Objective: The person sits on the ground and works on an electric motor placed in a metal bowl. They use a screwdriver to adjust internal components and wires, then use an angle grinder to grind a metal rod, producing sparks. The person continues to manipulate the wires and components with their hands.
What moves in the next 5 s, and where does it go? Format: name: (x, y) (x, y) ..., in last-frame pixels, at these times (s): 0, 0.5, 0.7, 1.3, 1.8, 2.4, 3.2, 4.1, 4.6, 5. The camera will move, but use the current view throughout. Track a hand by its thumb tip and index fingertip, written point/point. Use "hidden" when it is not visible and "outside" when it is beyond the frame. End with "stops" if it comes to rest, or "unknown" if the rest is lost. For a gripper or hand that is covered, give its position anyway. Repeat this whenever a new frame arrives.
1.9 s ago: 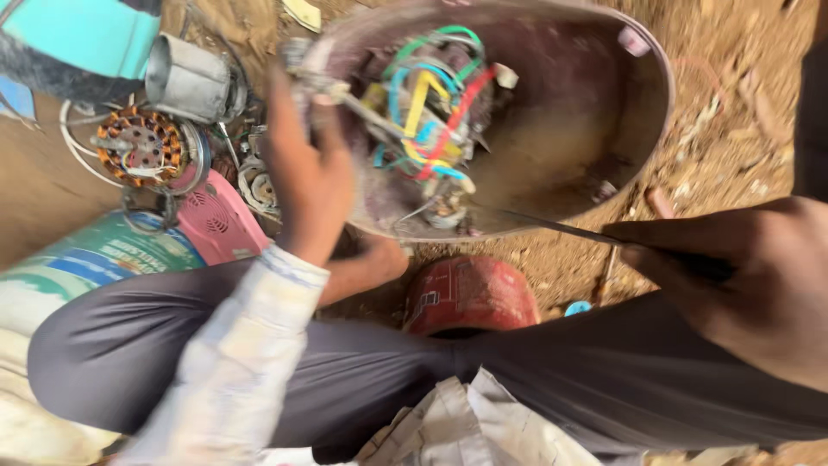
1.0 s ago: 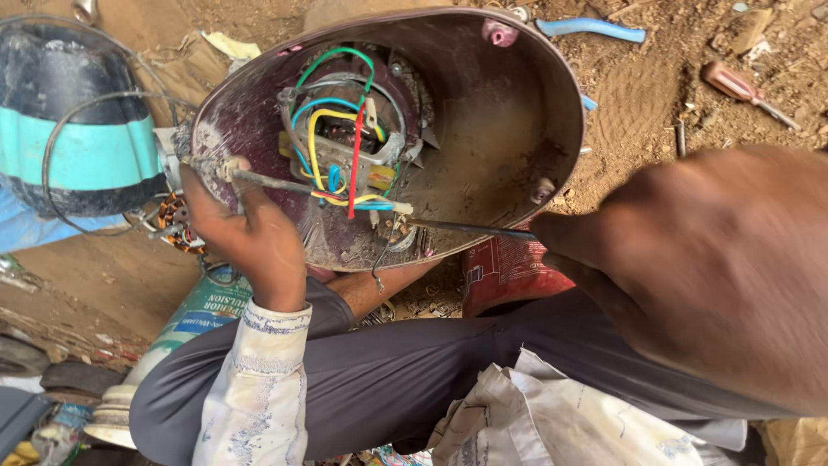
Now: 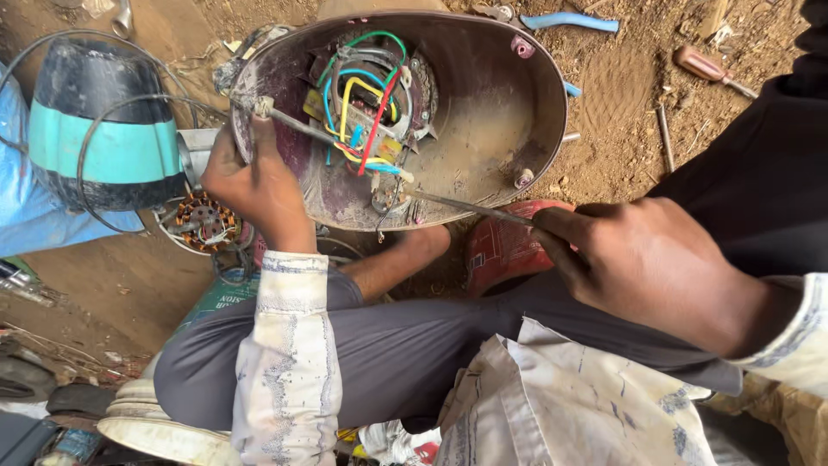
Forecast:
maroon bowl-shaped housing with motor and wires: (401, 120) (401, 122) (403, 126) (401, 125) (412, 115) (418, 88) (427, 101) (420, 107) stops
long black-handled screwdriver: (511, 219) (510, 232) (503, 245) (477, 256) (464, 264) (573, 195) (526, 227) (529, 212) (523, 212) (506, 221)
left hand: (261, 117)/(261, 115) (262, 118)/(256, 106) (266, 111)/(249, 97) (273, 95)/(262, 89) (271, 86)/(267, 60) (276, 105)/(270, 87) (278, 92)/(265, 70) (264, 97)/(269, 67) (265, 98)/(269, 69) (262, 99)/(256, 75)
right hand: (545, 255)/(536, 225) (545, 264)/(543, 244) (533, 272)/(534, 254) (504, 281)/(515, 276) (486, 277)/(481, 291) (608, 255)/(595, 278) (557, 256)/(560, 243) (561, 234)/(557, 219) (555, 241)/(549, 226) (541, 245)/(541, 235)

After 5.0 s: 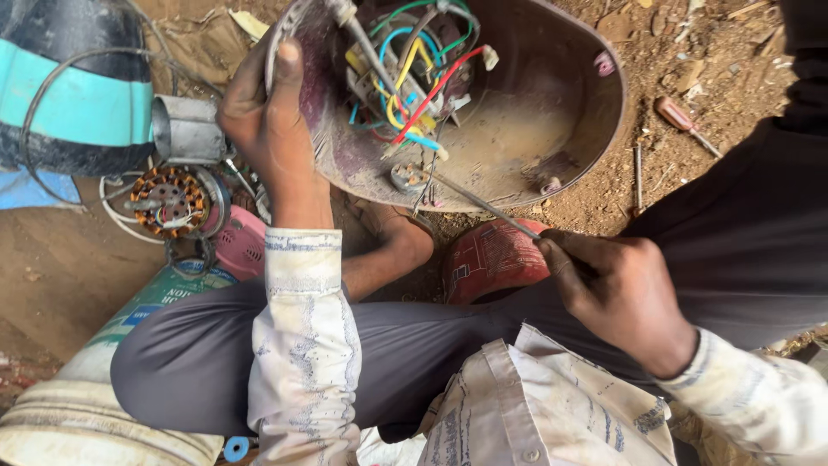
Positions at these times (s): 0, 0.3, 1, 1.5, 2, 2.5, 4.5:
maroon bowl-shaped housing with motor and wires: (446, 93) (442, 107) (407, 68) (426, 65) (382, 59) (333, 56) outside
long black-handled screwdriver: (515, 225) (500, 242) (548, 227) (595, 195) (615, 144) (607, 60) (532, 42)
left hand: (290, 49)/(281, 26) (304, 54)/(287, 24) (266, 78)/(254, 49) (281, 106)/(256, 82) (280, 124)/(271, 103) (311, 170)/(295, 162) outside
right hand: (549, 251)/(548, 243) (527, 260)/(524, 261) (560, 256)/(539, 282) (640, 243)/(647, 208) (661, 170)/(670, 149) (636, 76)/(647, 81) (568, 65)/(550, 17)

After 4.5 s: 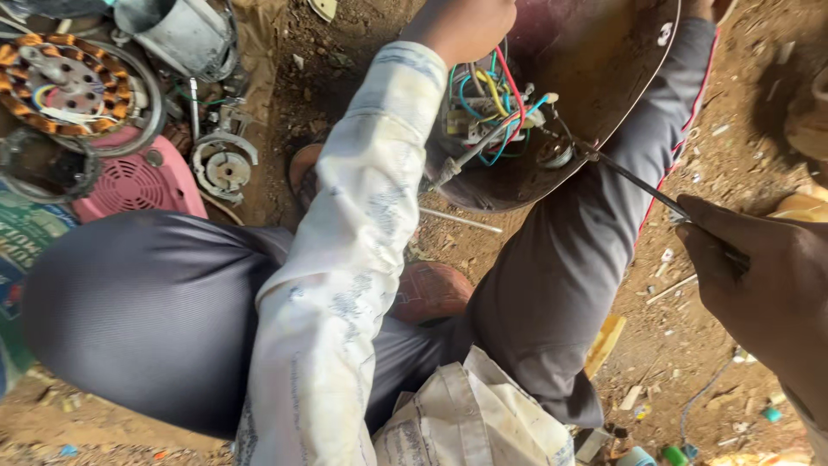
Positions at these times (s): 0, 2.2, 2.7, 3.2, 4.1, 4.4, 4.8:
maroon bowl-shaped housing with motor and wires: (556, 91) hidden hidden (518, 70) (568, 123) (581, 131) (588, 135)
long black-handled screwdriver: (666, 201) (671, 247) (808, 353) (736, 143) (667, 154) (685, 186) outside
right hand: (686, 227)/(687, 196) (591, 315)/(611, 327) (748, 402)/(740, 386) (723, 147)/(724, 161) (692, 181)/(705, 192) (707, 212)/(721, 204) (772, 187)/(760, 178)

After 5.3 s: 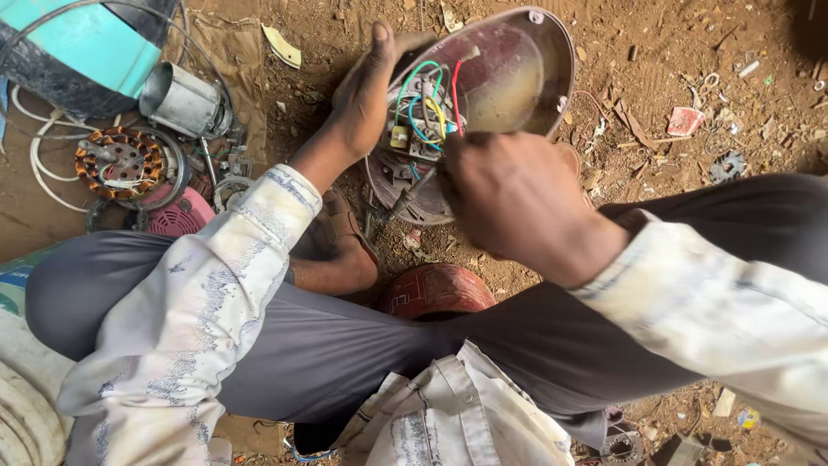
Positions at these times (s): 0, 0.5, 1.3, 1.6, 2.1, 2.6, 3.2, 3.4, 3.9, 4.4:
maroon bowl-shaped housing with motor and wires: (472, 110) (478, 94) (484, 92) (483, 94) (486, 89) (488, 88) (477, 60) (461, 57) (465, 63) (468, 65)
left hand: (373, 37)/(428, 33) (381, 38)/(420, 28) (396, 40)/(420, 49) (394, 41)/(420, 46) (388, 43)/(408, 62) (393, 39)/(410, 59) (391, 34)/(406, 44) (383, 32)/(398, 32) (388, 42)/(390, 31) (390, 44)/(394, 36)
right hand: (448, 190)/(471, 175) (440, 183)/(448, 177) (396, 169)/(399, 159) (375, 170)/(379, 161) (382, 148)/(388, 134) (378, 166)/(389, 154) (384, 164)/(396, 157) (385, 162)/(397, 158) (385, 160)/(393, 154) (388, 150)/(406, 148)

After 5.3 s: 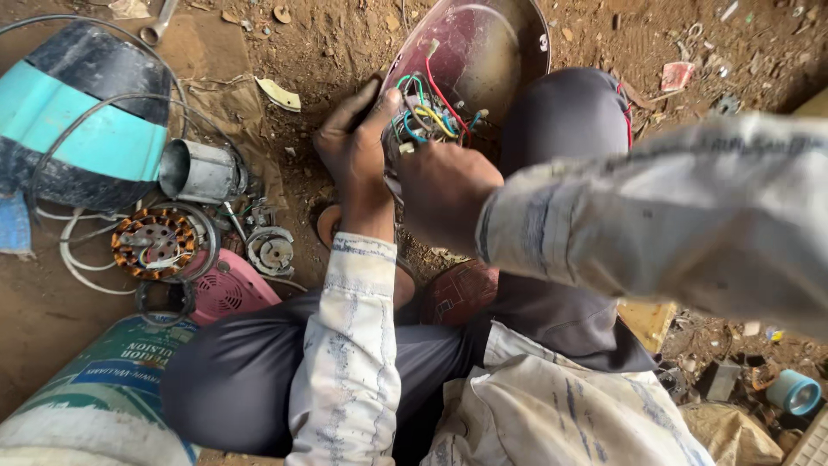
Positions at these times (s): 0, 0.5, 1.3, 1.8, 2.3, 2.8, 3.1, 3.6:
maroon bowl-shaped housing with motor and wires: (466, 84) (469, 83) (407, 154) (403, 149) (437, 191) (443, 212) stops
long black-handled screwdriver: hidden hidden (603, 356) (640, 177) (602, 72) (572, 83) (553, 132) (560, 154)
left hand: (389, 94)/(379, 79) (386, 103)/(374, 85) (322, 174)/(302, 152) (317, 173)/(285, 125) (338, 165)/(352, 128) (410, 163)/(381, 102) (413, 234)/(422, 181) (414, 346)/(429, 318)
right hand: (424, 202)/(426, 196) (430, 204)/(428, 201) (637, 385)/(625, 354) (677, 210)/(661, 189) (638, 84)/(640, 79) (641, 111)/(636, 84) (627, 158)/(633, 127) (598, 171)/(625, 132)

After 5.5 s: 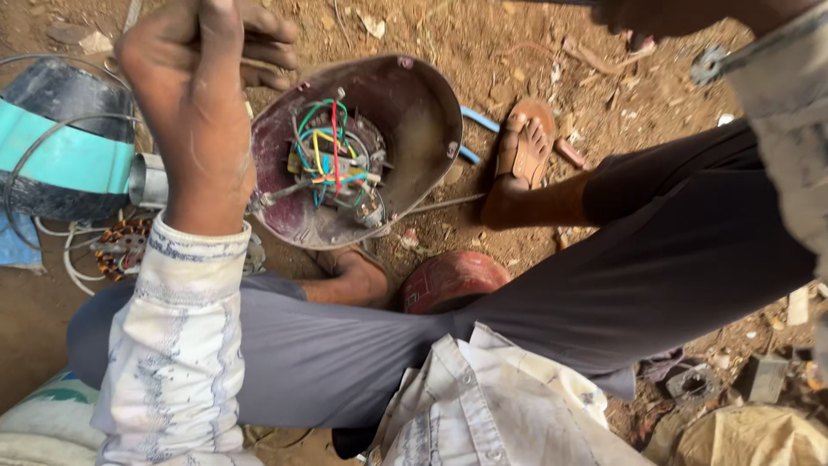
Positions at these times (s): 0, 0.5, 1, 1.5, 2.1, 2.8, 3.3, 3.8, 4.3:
maroon bowl-shaped housing with motor and wires: (354, 150) (354, 150) (354, 150) (307, 70) (353, 103) (283, 162) stops
small red-handled screwdriver: (573, 155) (573, 155) (573, 155) (589, 116) outside hidden hidden (156, 52) outside
left hand: outside/(268, 31) (336, 59)/(334, 44) (342, 130)/(342, 84) (305, 110)/(316, 76) (358, 90)/(350, 37) (333, 81)/(336, 43) (328, 106)/(291, 82) (312, 81)/(298, 117) (197, 57)/(247, 106)

